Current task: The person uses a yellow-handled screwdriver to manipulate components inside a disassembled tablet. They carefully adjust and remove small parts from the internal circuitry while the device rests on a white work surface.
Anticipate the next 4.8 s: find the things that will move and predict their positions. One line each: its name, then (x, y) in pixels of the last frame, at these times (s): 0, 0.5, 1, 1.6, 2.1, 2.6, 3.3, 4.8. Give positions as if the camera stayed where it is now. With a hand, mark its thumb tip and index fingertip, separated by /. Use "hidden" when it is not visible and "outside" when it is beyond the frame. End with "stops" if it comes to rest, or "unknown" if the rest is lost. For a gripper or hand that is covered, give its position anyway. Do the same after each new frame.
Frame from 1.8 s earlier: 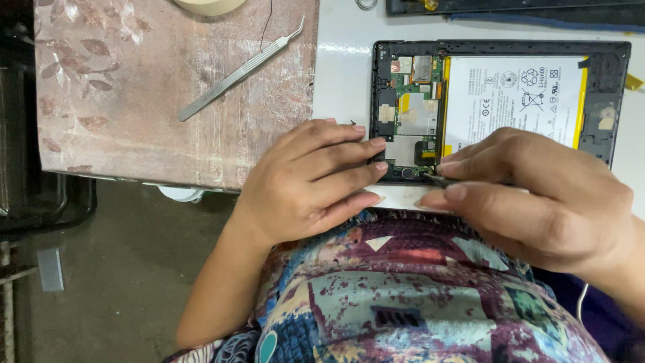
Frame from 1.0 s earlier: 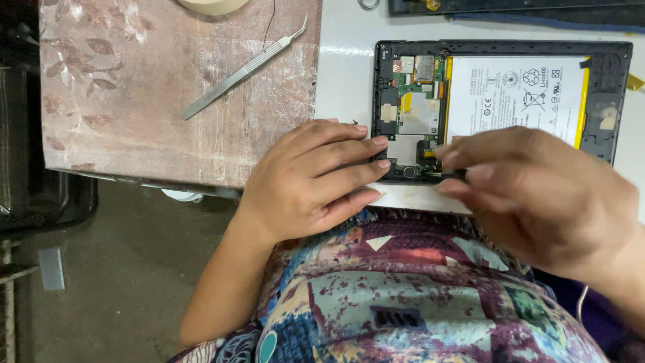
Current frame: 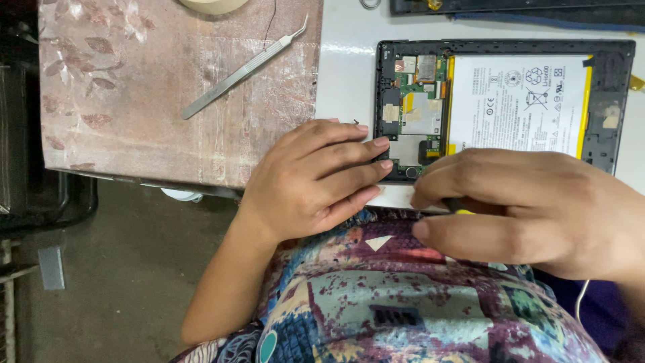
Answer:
black and yellow screwdriver: (453, 205) (450, 188) (456, 195) (455, 189) (454, 185) (468, 187) (458, 189) hidden
left hand: (380, 191)/(384, 169) (378, 185)/(386, 166) (377, 188)/(385, 170) (374, 189)/(382, 171) (371, 189)/(378, 172) (371, 194)/(377, 175) (372, 190)/(378, 173) (448, 207)/(454, 103)
right hand: (465, 251)/(427, 224) (423, 206)/(439, 194) (446, 211)/(455, 201) (464, 198)/(449, 192) (420, 196)/(477, 176) (473, 197)/(483, 186) (423, 210)/(469, 195) (443, 229)/(440, 194)

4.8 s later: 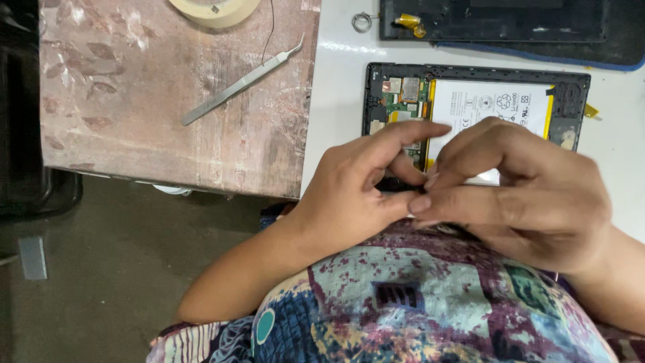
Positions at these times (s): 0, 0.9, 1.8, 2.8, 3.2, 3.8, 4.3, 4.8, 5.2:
black and yellow screwdriver: hidden hidden (482, 189) (441, 230) (439, 222) (432, 233) (440, 206) (434, 229) (455, 216)
left hand: (434, 212)/(441, 118) (449, 210)/(455, 109) (386, 202)/(403, 185) (388, 206)/(402, 186) (388, 205)/(395, 192) (388, 207)/(397, 189) (386, 206)/(404, 186) stops
right hand: (430, 233)/(428, 202) (465, 191)/(439, 176) (487, 208)/(508, 169) (413, 242)/(424, 249) (423, 257)/(418, 253) (420, 268)/(417, 260) (403, 242)/(431, 235) (410, 238)/(425, 254) (461, 243)/(450, 192)

